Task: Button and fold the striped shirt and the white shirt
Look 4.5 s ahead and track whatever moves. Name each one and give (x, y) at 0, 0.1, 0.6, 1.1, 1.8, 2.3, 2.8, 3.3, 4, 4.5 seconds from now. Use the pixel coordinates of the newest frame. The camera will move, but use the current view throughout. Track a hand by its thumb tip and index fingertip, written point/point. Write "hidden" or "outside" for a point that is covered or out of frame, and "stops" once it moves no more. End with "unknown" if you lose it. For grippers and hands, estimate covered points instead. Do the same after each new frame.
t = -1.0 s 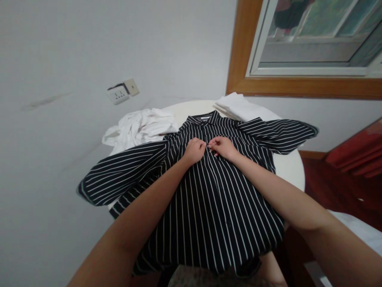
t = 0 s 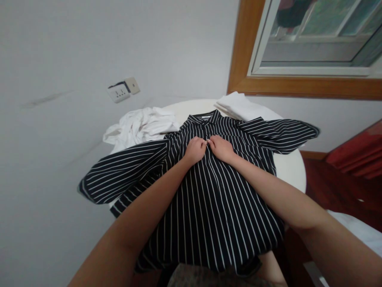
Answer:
left hand: (205, 142)/(206, 147) (206, 142)/(206, 147) (205, 145)/(205, 140) (206, 148)/(209, 141) (200, 140)/(198, 132) (194, 140)/(185, 134) (191, 137)/(189, 132) (207, 142)/(206, 135) stops
right hand: (209, 141)/(209, 144) (209, 140)/(210, 145) (213, 141)/(213, 145) (213, 149)/(209, 141) (219, 142)/(219, 134) (223, 147)/(222, 137) (217, 143)/(217, 136) (214, 140)/(213, 133) stops

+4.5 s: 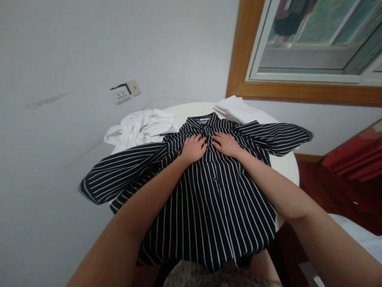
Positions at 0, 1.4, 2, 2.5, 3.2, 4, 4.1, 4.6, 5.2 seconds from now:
left hand: (206, 144)/(205, 137) (205, 144)/(207, 144) (210, 159)/(208, 157) (210, 162)/(208, 161) (210, 159)/(207, 162) stops
right hand: (213, 142)/(212, 136) (218, 157)/(218, 160) (218, 156)/(219, 161) (218, 153)/(215, 157) (213, 156)/(218, 158) (215, 162)/(216, 161) (218, 162)/(216, 161) (220, 153)/(219, 155) (224, 147)/(226, 147)

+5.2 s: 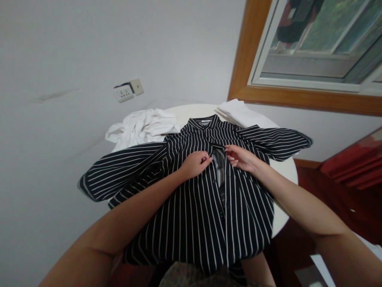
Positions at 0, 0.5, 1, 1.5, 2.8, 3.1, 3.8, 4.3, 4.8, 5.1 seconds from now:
right hand: (225, 150)/(226, 150) (225, 154)/(226, 151) (216, 156)/(220, 155) (214, 161)/(217, 160) (213, 158)/(213, 159) (212, 158)/(213, 159) stops

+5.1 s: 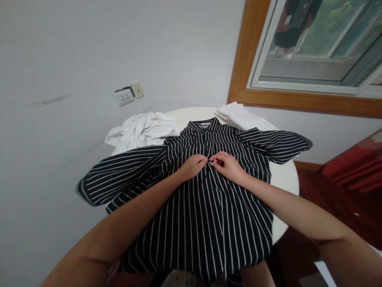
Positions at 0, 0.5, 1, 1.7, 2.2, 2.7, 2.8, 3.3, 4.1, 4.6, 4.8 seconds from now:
black striped shirt: (207, 180) (206, 180) (206, 180) (206, 180) (206, 180) (207, 181) (207, 180) (207, 181) (201, 165) stops
left hand: (206, 160)/(205, 168) (206, 157)/(205, 165) (208, 159)/(207, 166) (211, 162)/(208, 167) (210, 163)/(208, 167) (202, 155)/(202, 157) (201, 156)/(201, 156) (204, 165)/(201, 156) (202, 146)/(198, 137) (200, 142)/(200, 140) (203, 143)/(207, 142)
right hand: (213, 163)/(210, 162) (213, 163)/(209, 163) (211, 159)/(212, 164) (211, 158)/(216, 166) (211, 157)/(214, 166) (219, 153)/(217, 159) (221, 156)/(219, 159) (217, 172)/(218, 156) (217, 150)/(214, 142) (216, 145)/(213, 138) (216, 142)/(212, 137)

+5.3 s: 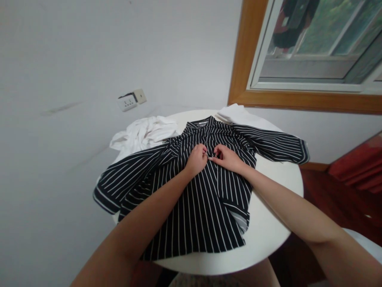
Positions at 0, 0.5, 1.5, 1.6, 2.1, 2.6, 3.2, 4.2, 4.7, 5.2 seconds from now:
right hand: (211, 158)/(214, 154) (217, 153)/(216, 156) (215, 148)/(218, 152) (215, 146)/(217, 150) (212, 150)/(211, 154) (212, 151)/(210, 153) (212, 153)/(210, 154) (211, 155)/(209, 154) (211, 157)/(208, 155) (211, 155)/(206, 152)

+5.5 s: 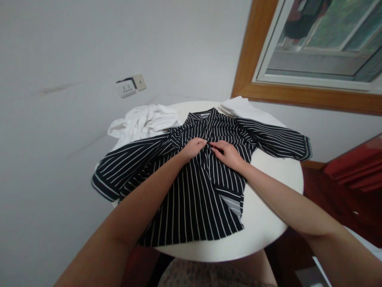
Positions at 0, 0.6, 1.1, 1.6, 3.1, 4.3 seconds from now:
black striped shirt: (200, 161) (200, 161) (200, 160) (199, 161) (201, 152) (201, 153)
left hand: (206, 141)/(205, 147) (208, 144)/(204, 149) (209, 147)/(207, 148) (208, 147)/(206, 149) (207, 145)/(208, 137) (213, 152)/(211, 151)
right hand: (213, 149)/(207, 144) (215, 149)/(208, 145) (211, 144)/(212, 148) (211, 143)/(212, 150) (224, 153)/(218, 146) (222, 154)/(220, 154)

